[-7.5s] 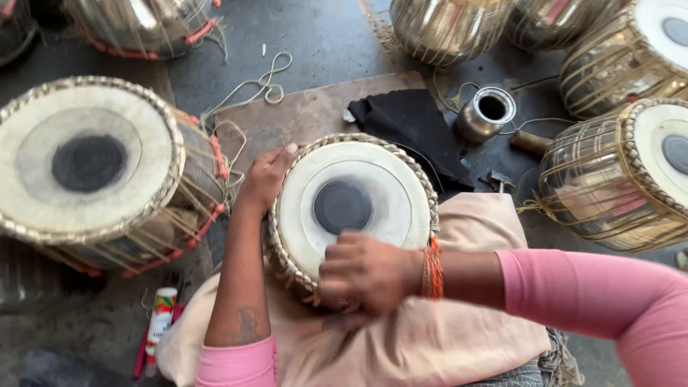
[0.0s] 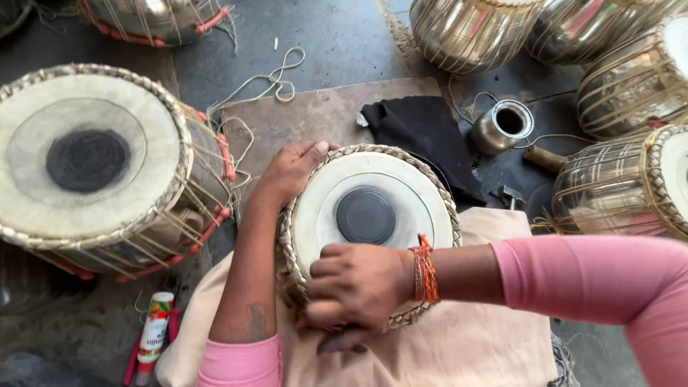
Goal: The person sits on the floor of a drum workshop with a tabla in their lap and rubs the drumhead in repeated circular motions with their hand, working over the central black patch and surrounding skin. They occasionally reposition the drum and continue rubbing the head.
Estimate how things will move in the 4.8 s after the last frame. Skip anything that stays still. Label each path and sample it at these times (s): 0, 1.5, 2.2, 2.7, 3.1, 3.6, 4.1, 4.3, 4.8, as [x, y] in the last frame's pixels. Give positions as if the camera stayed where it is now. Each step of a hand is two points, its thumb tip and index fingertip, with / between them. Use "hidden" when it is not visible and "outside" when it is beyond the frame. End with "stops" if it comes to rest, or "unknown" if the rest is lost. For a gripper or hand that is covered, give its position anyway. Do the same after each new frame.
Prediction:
left hand: [322, 150]/[334, 153] [317, 145]/[328, 150] [319, 162]/[310, 153] [329, 152]/[331, 151] [328, 151]/[328, 152] stops
right hand: [330, 197]/[321, 179] [322, 207]/[320, 189] [351, 218]/[351, 200] [368, 284]/[363, 266] [372, 246]/[373, 229] [365, 265]/[363, 247] [374, 242]/[367, 218] [380, 251]/[367, 230] [364, 232]/[374, 214]

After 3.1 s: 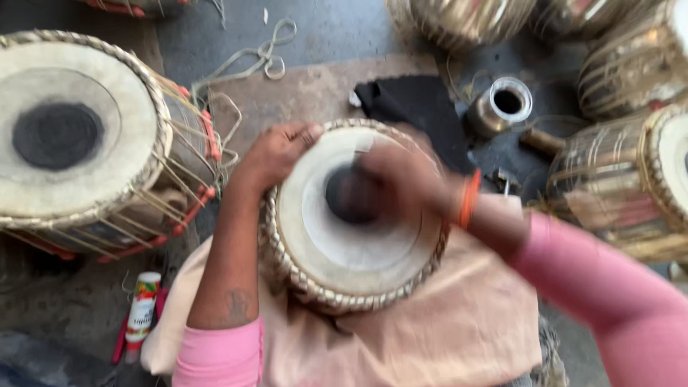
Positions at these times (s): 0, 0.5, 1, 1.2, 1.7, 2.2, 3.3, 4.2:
right hand: [361, 228]/[362, 211] [353, 247]/[351, 229] [363, 224]/[356, 200] [369, 234]/[356, 212] [351, 214]/[362, 196] [351, 231]/[352, 213] [344, 265]/[347, 244] [341, 189]/[350, 172]

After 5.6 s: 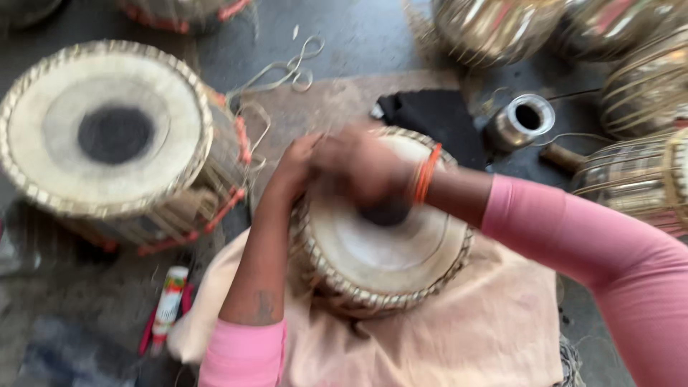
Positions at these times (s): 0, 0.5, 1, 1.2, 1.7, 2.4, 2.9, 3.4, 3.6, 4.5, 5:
left hand: [334, 138]/[340, 148] [331, 136]/[332, 146] [335, 134]/[335, 142] [334, 134]/[332, 140] [332, 137]/[327, 147] [332, 137]/[329, 141] [332, 134]/[329, 144] [335, 139]/[328, 144] [334, 141]/[329, 144] [331, 143]/[322, 152] [330, 157]/[326, 155]
right hand: [336, 198]/[339, 184] [344, 247]/[344, 234] [376, 200]/[380, 189] [379, 248]/[379, 238] [378, 212]/[380, 203] [355, 220]/[355, 212] [335, 204]/[334, 198] [365, 231]/[363, 227] [384, 200]/[382, 196] [343, 187]/[341, 186] [453, 49]/[439, 70]

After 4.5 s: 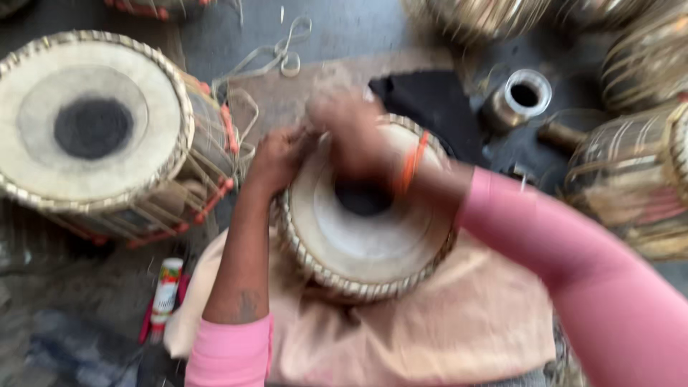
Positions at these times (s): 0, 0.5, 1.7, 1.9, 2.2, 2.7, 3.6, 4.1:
small tabla with braided rim and black patch: [369, 207] [371, 214] [373, 225] [374, 223] [367, 219] [363, 211] [360, 201] [367, 196]
smooth black polishing stone: hidden [431, 75] [416, 125] [416, 124] [408, 118] [398, 103] [400, 95] [446, 116]
left hand: [318, 130]/[311, 139] [317, 145]/[313, 143] [395, 345]/[374, 276] [399, 341]/[375, 272] [397, 323]/[368, 255] [416, 213]/[401, 158] [412, 279]/[366, 210] [410, 251]/[366, 196]
right hand: [331, 175]/[329, 174] [440, 27]/[427, 50] [414, 71]/[407, 102] [412, 69]/[404, 99] [402, 65]/[394, 92] [389, 49]/[378, 72] [395, 43]/[381, 63] [460, 58]/[427, 79]

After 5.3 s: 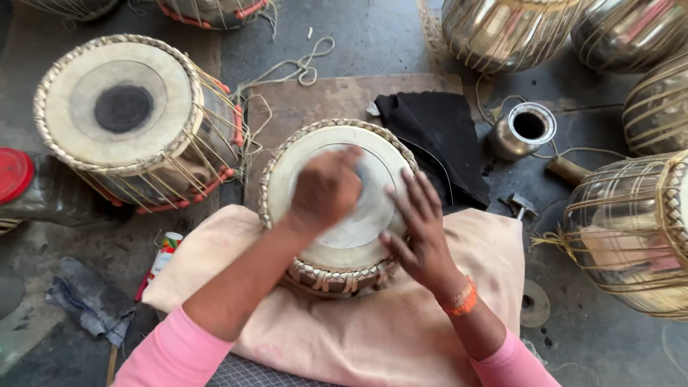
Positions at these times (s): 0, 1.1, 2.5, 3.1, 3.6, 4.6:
left hand: [338, 160]/[343, 145] [341, 151]/[341, 144] [351, 163]/[345, 161] [346, 157]/[339, 157] [356, 181]/[346, 180] [353, 186]/[343, 183]
right hand: [378, 236]/[388, 188] [405, 206]/[408, 169] [409, 204]/[412, 164] [413, 156]/[411, 124] [387, 139]/[376, 121] [385, 135]/[370, 122]

